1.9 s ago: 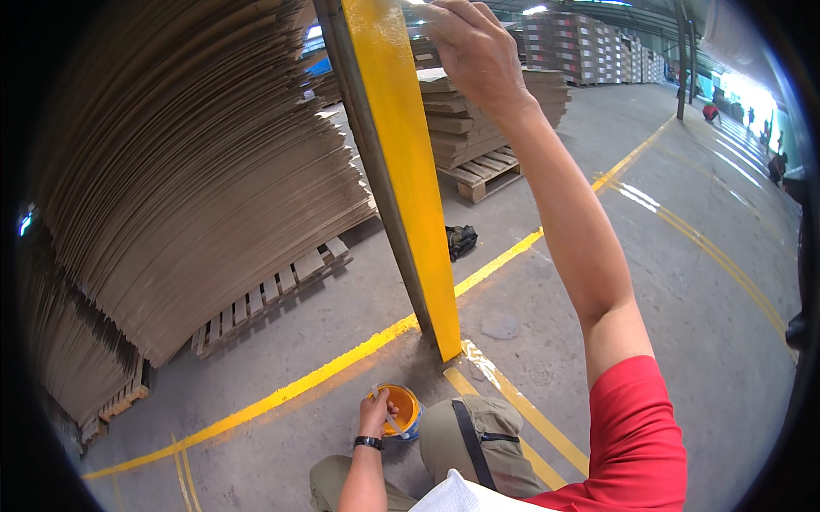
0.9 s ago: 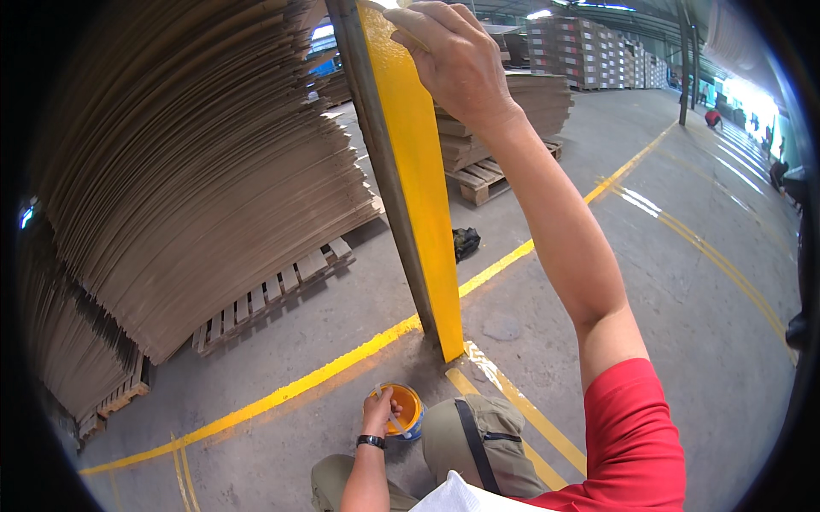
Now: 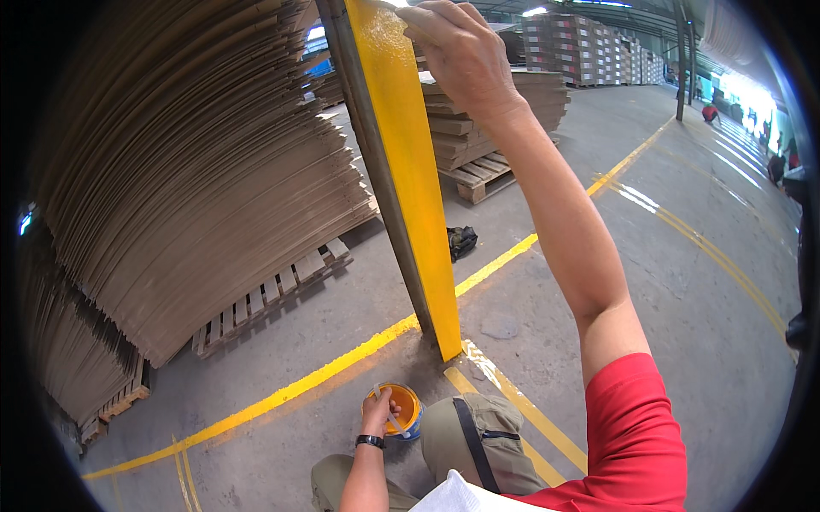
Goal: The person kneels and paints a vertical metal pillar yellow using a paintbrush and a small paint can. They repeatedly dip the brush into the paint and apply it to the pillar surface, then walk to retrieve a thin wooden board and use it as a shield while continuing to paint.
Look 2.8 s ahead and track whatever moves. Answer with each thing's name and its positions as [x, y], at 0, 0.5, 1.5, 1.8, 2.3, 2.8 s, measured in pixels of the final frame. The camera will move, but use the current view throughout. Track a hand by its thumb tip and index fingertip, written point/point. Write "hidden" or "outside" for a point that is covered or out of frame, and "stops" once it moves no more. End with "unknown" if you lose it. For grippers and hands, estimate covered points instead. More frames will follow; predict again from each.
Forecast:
wooden-handled paintbrush with yellow bristles: [398, 6] [421, 4] [497, 320] [487, 328] [443, 339] [439, 363]
right hand: [418, 32]/[404, 10] [446, 25]/[429, 4] [518, 318]/[517, 313] [507, 327]/[505, 322] [471, 351]/[468, 344] [465, 364]/[469, 359]

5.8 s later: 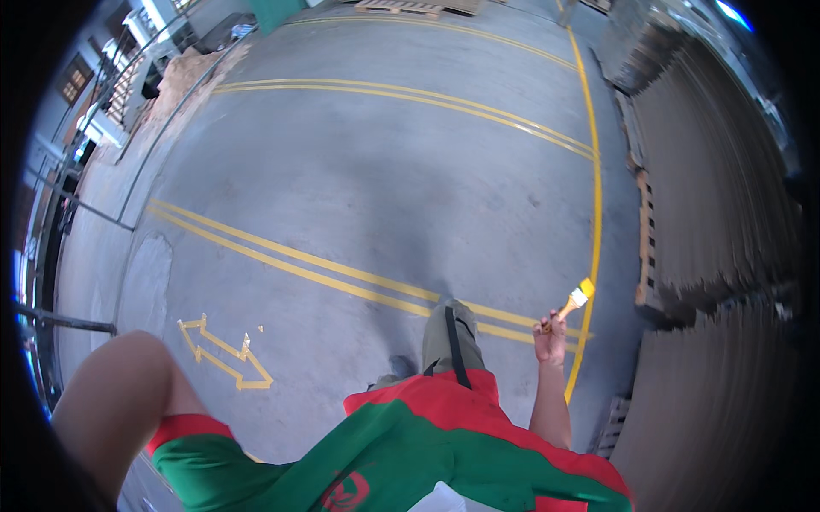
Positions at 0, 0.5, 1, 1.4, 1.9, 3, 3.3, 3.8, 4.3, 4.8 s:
wooden-handled paintbrush with yellow bristles: [573, 302] [544, 160] [502, 81] [495, 83] [417, 13] outside outside outside outside outside
right hand: [558, 316]/[560, 312] [529, 162]/[530, 171] [492, 82]/[489, 87] [485, 83]/[483, 88] [409, 15]/[408, 19] outside outside outside outside outside

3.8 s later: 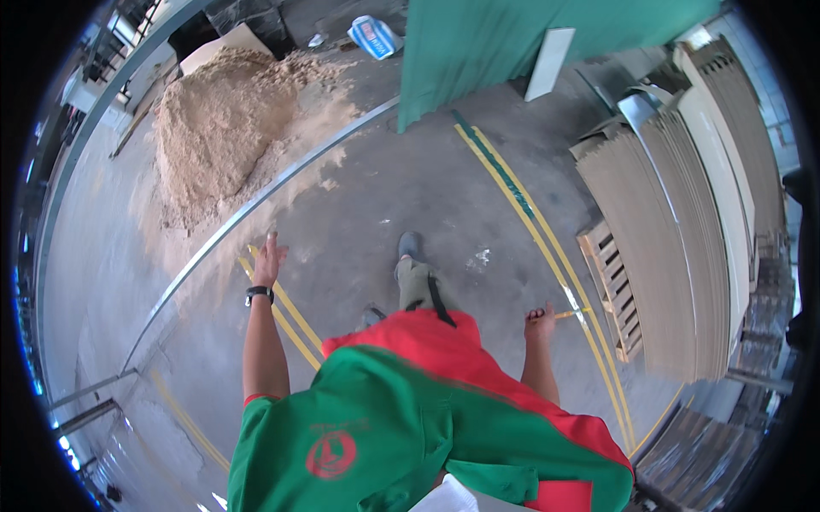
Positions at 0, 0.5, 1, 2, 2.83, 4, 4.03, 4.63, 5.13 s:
wooden-handled paintbrush with yellow bristles: [564, 315] [564, 161] [521, 146] [537, 200] [573, 231] [514, 335] [509, 341] [392, 364] [355, 382]
left hand: [271, 236]/[278, 240] [319, 310]/[321, 318] [268, 202]/[271, 207] [289, 140]/[289, 146] [408, 106]/[398, 116] [551, 179]/[545, 170] [556, 192]/[551, 183] [569, 344]/[571, 334] [509, 502]/[509, 495]
right hand: [550, 302]/[546, 302] [553, 155]/[541, 157] [513, 137]/[498, 141] [522, 186]/[513, 191] [563, 219]/[553, 221] [524, 328]/[527, 319] [520, 334]/[524, 324] [407, 373]/[416, 375] [359, 407]/[360, 400]

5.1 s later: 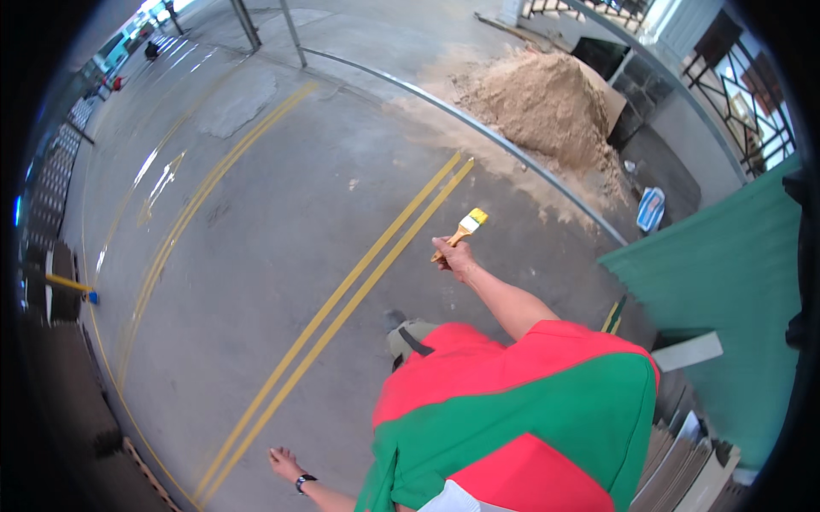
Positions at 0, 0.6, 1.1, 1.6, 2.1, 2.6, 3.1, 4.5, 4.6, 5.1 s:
wooden-handled paintbrush with yellow bristles: [461, 232] [433, 198] [400, 122] [392, 84] [379, 52] [380, 61] [404, 104] [412, 126] stops
left hand: [276, 449]/[283, 447] [267, 337]/[270, 346] [232, 167]/[231, 173] [248, 126]/[251, 131] [236, 140]/[236, 147] [285, 61]/[288, 64] [391, 55]/[393, 57] [448, 98]/[450, 100] stops
right hand: [434, 239]/[435, 242] [404, 196]/[406, 198] [379, 117]/[384, 121] [376, 80]/[380, 86] [366, 51]/[368, 56] [375, 56]/[376, 62] [407, 94]/[405, 97] [412, 126]/[410, 130] [412, 122]/[411, 126] [413, 120]/[411, 123]

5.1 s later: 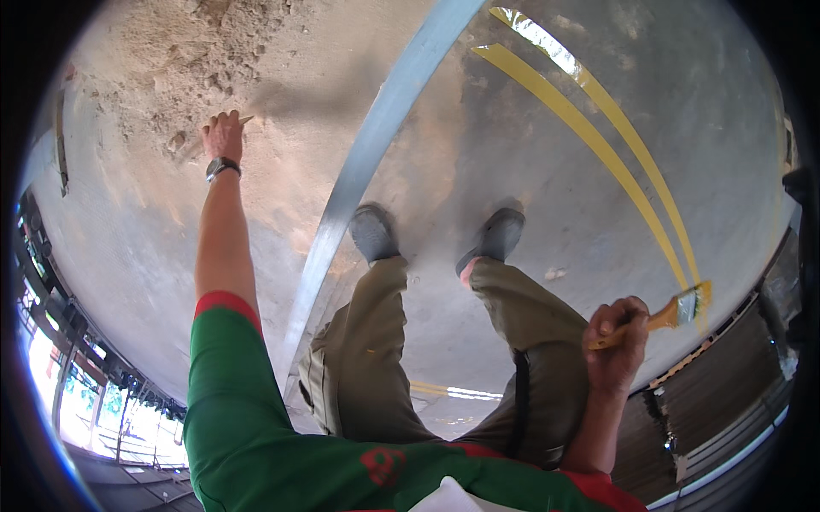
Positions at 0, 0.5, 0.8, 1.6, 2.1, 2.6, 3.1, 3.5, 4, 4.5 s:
wooden-handled paintbrush with yellow bristles: [659, 320] [588, 341] [566, 340] [556, 391] [551, 424] outside outside outside outside [589, 499]
thin wooden board strip: [213, 131] hidden [93, 175] [131, 173] [172, 199] outside outside outside [636, 506] [625, 490]
left hand: [235, 125]/[232, 120] [41, 271]/[41, 284] [76, 290]/[82, 303] [195, 234]/[198, 235] [202, 240]/[193, 233] outside/[385, 503] outside [672, 477]/[682, 452] [636, 505]/[641, 495] [628, 495]/[628, 489]
right hand: [642, 315]/[621, 300] [561, 335]/[542, 325] [537, 338]/[521, 328] [529, 383]/[516, 366] [524, 418]/[513, 396] outside/[586, 507] outside outside outside/[614, 507] [596, 497]/[596, 491]

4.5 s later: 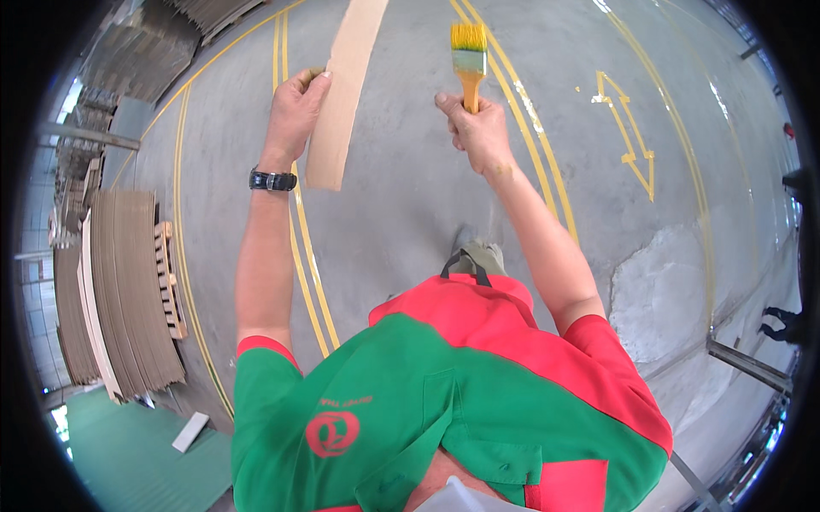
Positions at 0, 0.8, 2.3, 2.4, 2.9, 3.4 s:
wooden-handled paintbrush with yellow bristles: [470, 74] outside [631, 60] [633, 57] outside outside
thin wooden board strip: [343, 87] outside outside outside hidden hidden
left hand: [329, 75]/[338, 77] outside outside unknown
right hand: [438, 100]/[438, 103] outside [630, 58]/[631, 63] [633, 54]/[634, 60] [658, 0]/[659, 3] outside

